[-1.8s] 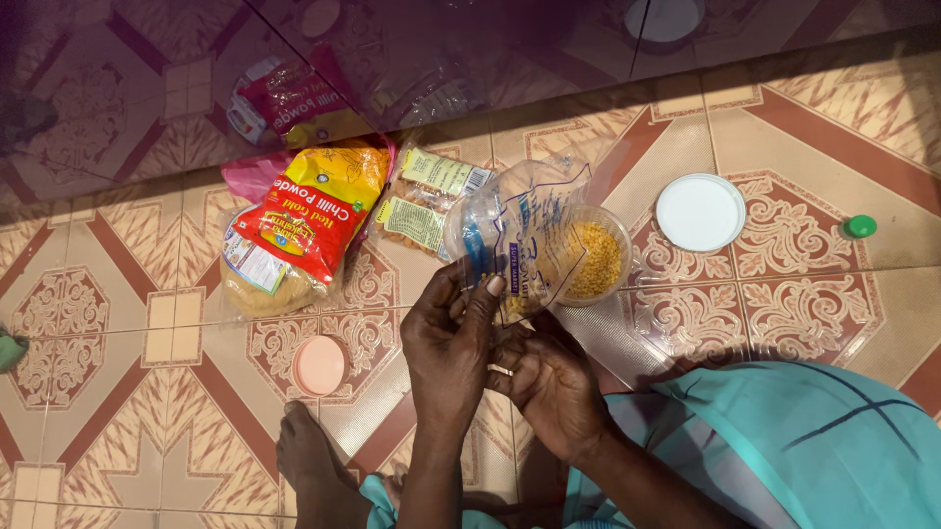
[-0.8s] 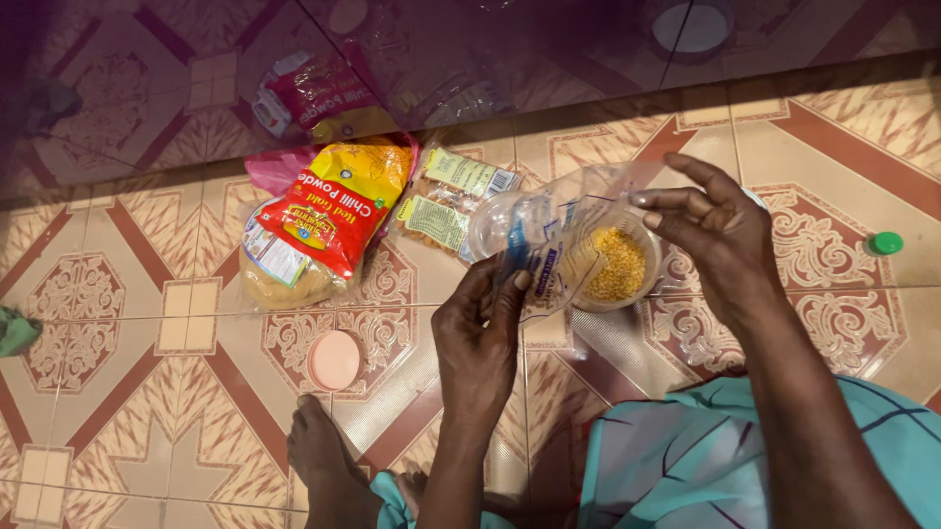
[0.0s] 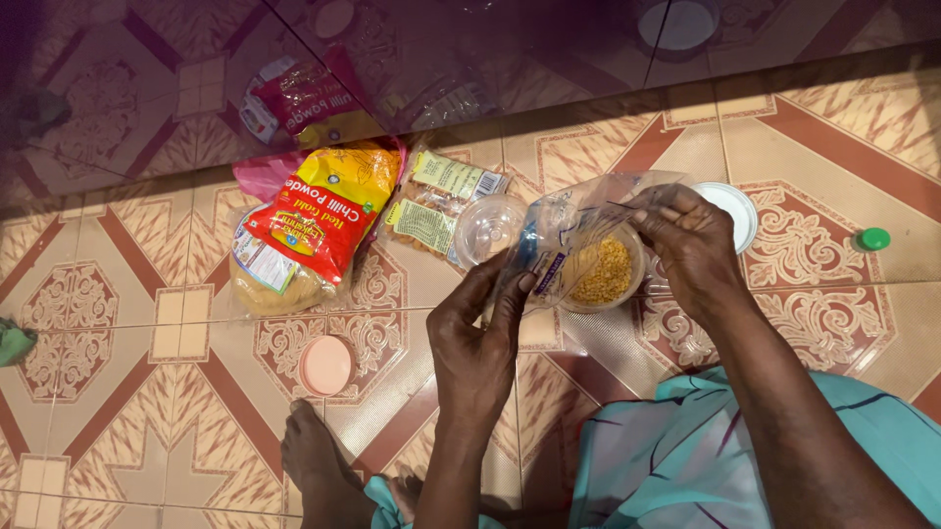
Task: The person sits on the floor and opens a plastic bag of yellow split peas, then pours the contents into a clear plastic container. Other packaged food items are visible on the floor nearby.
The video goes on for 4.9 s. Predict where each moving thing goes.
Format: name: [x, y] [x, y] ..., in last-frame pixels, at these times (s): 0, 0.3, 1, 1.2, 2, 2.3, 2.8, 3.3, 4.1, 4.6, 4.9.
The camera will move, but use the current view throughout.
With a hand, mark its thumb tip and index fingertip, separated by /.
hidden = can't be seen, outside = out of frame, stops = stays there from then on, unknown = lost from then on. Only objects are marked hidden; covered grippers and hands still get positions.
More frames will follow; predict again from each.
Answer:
clear plastic bag with blue print: [578, 240] [565, 221] [568, 220] [569, 222] [570, 222] [572, 225] [571, 222] [575, 222] [573, 217] [560, 225] [580, 229]
left hand: [525, 280]/[514, 251] [514, 288]/[493, 246] [507, 286]/[490, 252] [511, 284]/[495, 252] [520, 286]/[508, 260] [518, 283]/[511, 271] [540, 286]/[524, 261] [544, 283]/[537, 271] [544, 281]/[535, 264] [529, 273]/[528, 264] [547, 277]/[546, 262]
right hand: [640, 217]/[636, 202] [639, 214]/[637, 201] [638, 212]/[638, 198] [637, 212]/[638, 200] [637, 209]/[637, 197] [635, 212]/[634, 200] [638, 209]/[638, 195] [641, 210]/[640, 196] [640, 210]/[641, 198] [659, 202]/[731, 127] [562, 275]/[631, 184]

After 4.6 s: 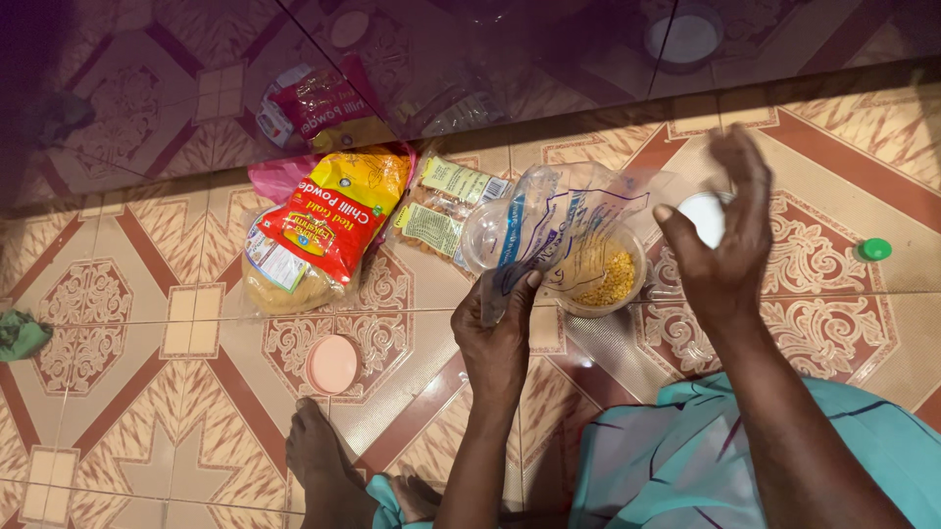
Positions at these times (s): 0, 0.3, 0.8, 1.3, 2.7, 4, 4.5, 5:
clear plastic bag with blue print: [566, 231] [585, 234] [607, 241] [603, 258] [616, 254] [609, 231] [601, 227] [599, 230]
left hand: [535, 276]/[534, 268] [553, 281]/[551, 267] [548, 280]/[553, 263] [554, 281]/[552, 273] [560, 278]/[560, 278] [571, 283]/[564, 274] [556, 274]/[550, 279] [560, 274]/[555, 278]
right hand: [662, 209]/[733, 137] [568, 279]/[635, 191] [617, 252]/[633, 213] [616, 277]/[612, 239] [630, 257]/[621, 235] [634, 245]/[631, 222] [624, 254]/[627, 232] [623, 256]/[624, 235]

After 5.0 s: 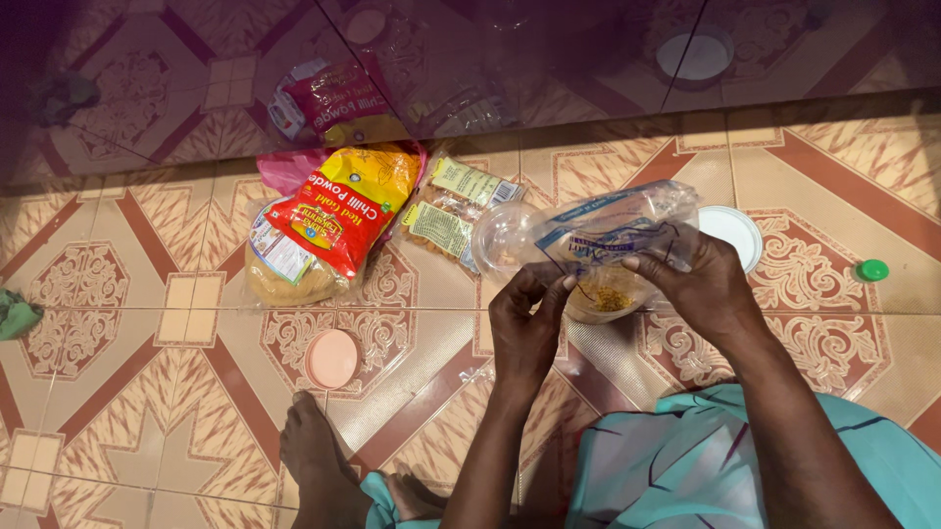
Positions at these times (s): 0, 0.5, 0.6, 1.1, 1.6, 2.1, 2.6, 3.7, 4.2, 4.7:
clear plastic bag with blue print: [610, 238] [605, 235] [605, 221] [583, 204] [585, 214] [585, 218] [584, 219] [595, 239] [604, 239] [609, 233]
left hand: [571, 280]/[566, 283] [568, 278]/[560, 279] [568, 275]/[560, 278] [550, 262]/[556, 262] [570, 272]/[567, 272] [575, 273]/[570, 282] [575, 268]/[575, 266] [554, 270]/[555, 251] [514, 276]/[532, 252] [530, 286]/[529, 237]
right hand: [632, 265]/[634, 245] [637, 252]/[640, 241] [646, 243]/[653, 233] [651, 245]/[658, 206] [631, 252]/[632, 242] [632, 258]/[635, 246] [634, 257]/[634, 259] [664, 242]/[675, 210] [671, 232]/[681, 216] [678, 229]/[678, 207]

